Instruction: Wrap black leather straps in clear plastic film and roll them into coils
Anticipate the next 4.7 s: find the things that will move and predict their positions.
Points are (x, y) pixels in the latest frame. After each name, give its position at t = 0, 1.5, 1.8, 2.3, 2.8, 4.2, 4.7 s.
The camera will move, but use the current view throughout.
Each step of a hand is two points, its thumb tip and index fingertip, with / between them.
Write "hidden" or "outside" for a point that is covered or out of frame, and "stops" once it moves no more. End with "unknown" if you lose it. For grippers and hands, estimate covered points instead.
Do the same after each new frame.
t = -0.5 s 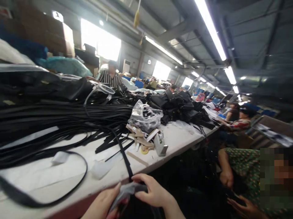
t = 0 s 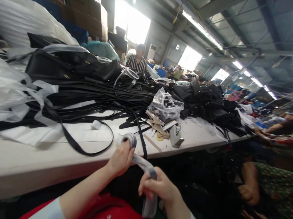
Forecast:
black strap wrapped in clear film: (134, 152) (137, 163) (134, 164) (135, 200) (123, 208) (121, 199) (121, 198)
left hand: (135, 149)/(134, 149) (137, 162)/(129, 174) (133, 152)/(137, 165) (140, 178)/(143, 172) (134, 186)/(132, 195) (127, 180)/(130, 185) (127, 180)/(130, 185)
right hand: (142, 183)/(136, 192) (168, 150)/(167, 143) (139, 164)/(131, 165) (135, 193)/(141, 191) (129, 208)/(130, 208) (152, 141)/(152, 143) (152, 142)/(151, 143)

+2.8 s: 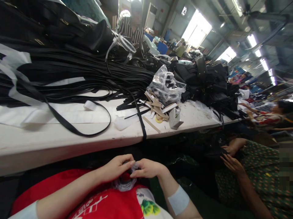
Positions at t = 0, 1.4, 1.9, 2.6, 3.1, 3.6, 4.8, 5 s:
black strap wrapped in clear film: (125, 179) (123, 172) (123, 171) (122, 171) (121, 173) (120, 174) (121, 178) (122, 179)
white cardboard strip: hidden hidden hidden (152, 115) (152, 115) (158, 131) (127, 164) (128, 160)
left hand: (135, 162)/(133, 169) (128, 157)/(130, 160) (127, 157)/(130, 160) (127, 156)/(129, 160) (127, 157)/(129, 160) (125, 156)/(129, 161) (127, 159)/(126, 169) (129, 163)/(127, 170)
right hand: (130, 178)/(131, 178) (151, 123)/(151, 124) (151, 124)/(150, 125) (152, 122)/(151, 122) (153, 118)/(153, 120) (156, 123)/(155, 124) (130, 158)/(133, 160) (129, 150)/(131, 156)

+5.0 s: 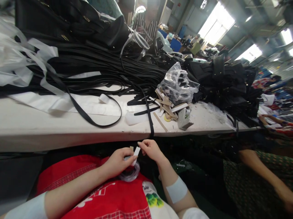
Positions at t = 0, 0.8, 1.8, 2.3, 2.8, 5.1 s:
black strap wrapped in clear film: (130, 170) (129, 169) (135, 156) (139, 153) (143, 150) (183, 84)
piece of clear tape: hidden hidden hidden (188, 118) (178, 129) hidden
left hand: (137, 157)/(134, 164) (135, 153)/(132, 161) (142, 147)/(141, 147) unknown
right hand: (138, 144)/(139, 150) (137, 151)/(135, 154) (149, 153)/(144, 145) (192, 117)/(190, 120) (181, 130)/(179, 133) (179, 85)/(180, 85)

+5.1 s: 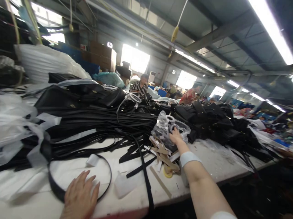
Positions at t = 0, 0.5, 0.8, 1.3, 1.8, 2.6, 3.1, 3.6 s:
left hand: (97, 185)/(95, 177) (94, 189)/(95, 185) (99, 194)/(96, 194) (90, 195)/(86, 198) unknown
right hand: (171, 130)/(172, 130) (143, 187)/(144, 179) unknown

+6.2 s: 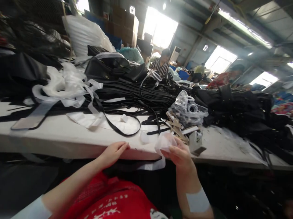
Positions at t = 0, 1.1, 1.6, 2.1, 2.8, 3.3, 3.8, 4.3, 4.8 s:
translucent plastic film sleeve: (163, 148) (142, 149) (149, 147) (149, 153) (144, 153) (148, 155) (147, 160) (149, 162) (151, 161)
left hand: (128, 144)/(129, 150) (142, 151)/(145, 143) (145, 152)/(147, 146) (148, 155)/(146, 162) (147, 156)/(144, 161) (146, 160)/(141, 168) (145, 167)/(140, 175) (147, 168)/(141, 177) (147, 167)/(142, 176)
right hand: (171, 146)/(164, 144) (150, 150)/(147, 143) (160, 139)/(151, 141) (152, 147)/(150, 149) (177, 142)/(179, 140) (158, 148)/(155, 146) (151, 154)/(151, 152) (151, 156)/(152, 155) (150, 153)/(152, 155)

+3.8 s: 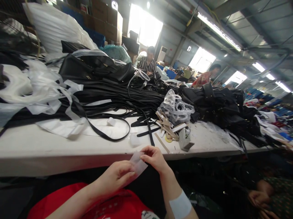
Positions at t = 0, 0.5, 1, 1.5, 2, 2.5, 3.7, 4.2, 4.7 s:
translucent plastic film sleeve: (137, 165) (139, 167) (141, 166) (131, 159) (121, 157) (101, 139) (128, 157) (137, 168) (131, 174)
black leather strap: hidden hidden hidden hidden hidden (122, 111) (138, 146) (137, 152) (147, 150)
left hand: (135, 173)/(130, 182) (137, 174)/(131, 184) (137, 172)/(132, 183) (132, 168)/(131, 172) (125, 162)/(127, 166) (103, 139)/(106, 140) (127, 162)/(126, 174) (136, 177)/(129, 189) (132, 180)/(123, 196)
right hand: (140, 157)/(141, 155) (140, 160)/(142, 158) (140, 157)/(142, 158) (134, 160)/(137, 162) (118, 160)/(128, 157) (121, 115)/(118, 113) (139, 149)/(141, 149) (137, 144)/(132, 155) (154, 127)/(152, 126)

